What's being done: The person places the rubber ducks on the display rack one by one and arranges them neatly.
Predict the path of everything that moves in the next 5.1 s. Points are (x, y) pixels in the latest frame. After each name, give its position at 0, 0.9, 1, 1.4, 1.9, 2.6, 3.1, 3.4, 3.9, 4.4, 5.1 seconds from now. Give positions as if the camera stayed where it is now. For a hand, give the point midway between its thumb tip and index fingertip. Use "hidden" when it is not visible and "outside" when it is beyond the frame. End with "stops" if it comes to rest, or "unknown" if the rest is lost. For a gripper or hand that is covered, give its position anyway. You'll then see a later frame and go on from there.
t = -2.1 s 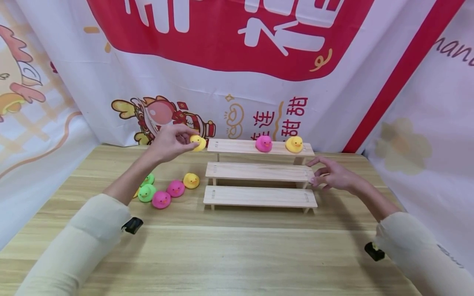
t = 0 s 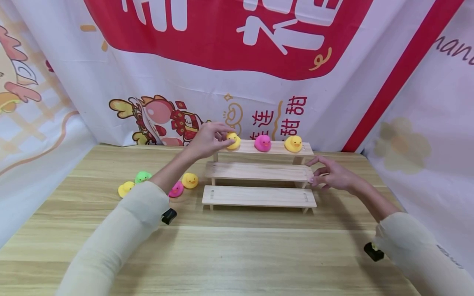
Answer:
green rubber duck: (143, 178) (143, 178) (143, 178) (143, 178) (143, 178) (143, 178) (143, 178) (144, 179) (144, 178) (153, 169) (170, 162)
left hand: (231, 138) (235, 140) (235, 140) (233, 138) (210, 141) (171, 157) (152, 169) (147, 176) (146, 179) (154, 167) (170, 160)

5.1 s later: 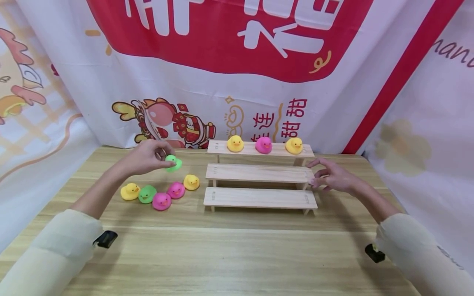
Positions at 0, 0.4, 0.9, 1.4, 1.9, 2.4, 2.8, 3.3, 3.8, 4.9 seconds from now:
green rubber duck: (173, 163) (183, 165) (205, 166) (221, 168) (236, 167) (249, 166) (257, 166) (270, 170) (278, 170) (295, 171)
left hand: (172, 162) (182, 163) (205, 165) (221, 166) (235, 165) (249, 166) (257, 166) (271, 168) (278, 170) (298, 172)

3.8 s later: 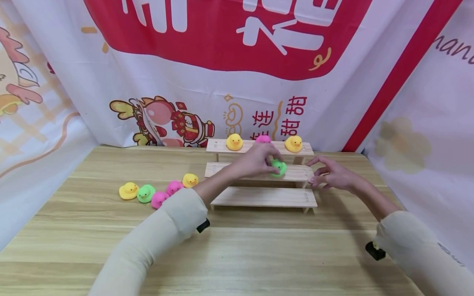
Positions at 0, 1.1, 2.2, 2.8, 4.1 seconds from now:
green rubber duck: (278, 169) (295, 170) stops
left hand: (278, 169) (297, 170) (290, 167) (254, 167) (187, 165)

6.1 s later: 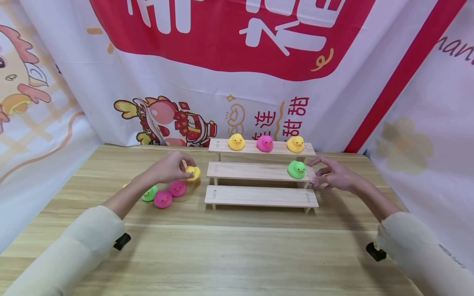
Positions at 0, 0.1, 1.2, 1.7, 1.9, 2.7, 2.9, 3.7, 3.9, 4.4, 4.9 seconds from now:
yellow rubber duck: (193, 173) (192, 171) (194, 166) (204, 169) (208, 169) (227, 165) (231, 166) (248, 167) (253, 167) (263, 168) (267, 169)
left hand: (191, 172) (190, 171) (192, 165) (202, 167) (206, 167) (225, 164) (230, 163) (246, 165) (250, 166) (263, 168) (267, 168)

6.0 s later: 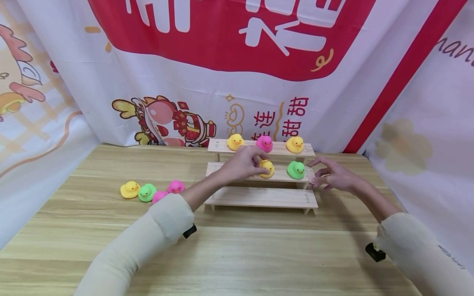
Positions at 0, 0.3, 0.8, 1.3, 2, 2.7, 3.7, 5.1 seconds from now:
pink rubber duck: (176, 187) (176, 187) (176, 187) (176, 187) (176, 187) (177, 189) (183, 184) (197, 169)
left hand: (266, 167) (255, 165) (226, 166) (200, 168) (178, 182) (176, 189) (181, 181) (193, 167)

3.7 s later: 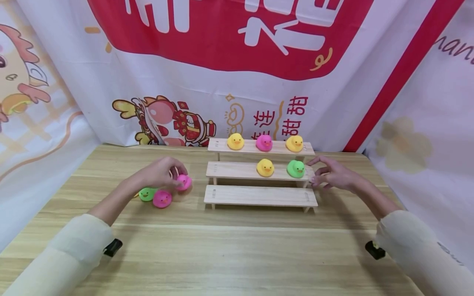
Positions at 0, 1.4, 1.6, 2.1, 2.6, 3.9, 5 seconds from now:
pink rubber duck: (184, 183) (197, 167) (202, 167) (214, 166) (222, 168) (235, 168) (236, 168)
left hand: (181, 180) (194, 166) (198, 165) (210, 165) (218, 165) (234, 168) (234, 167)

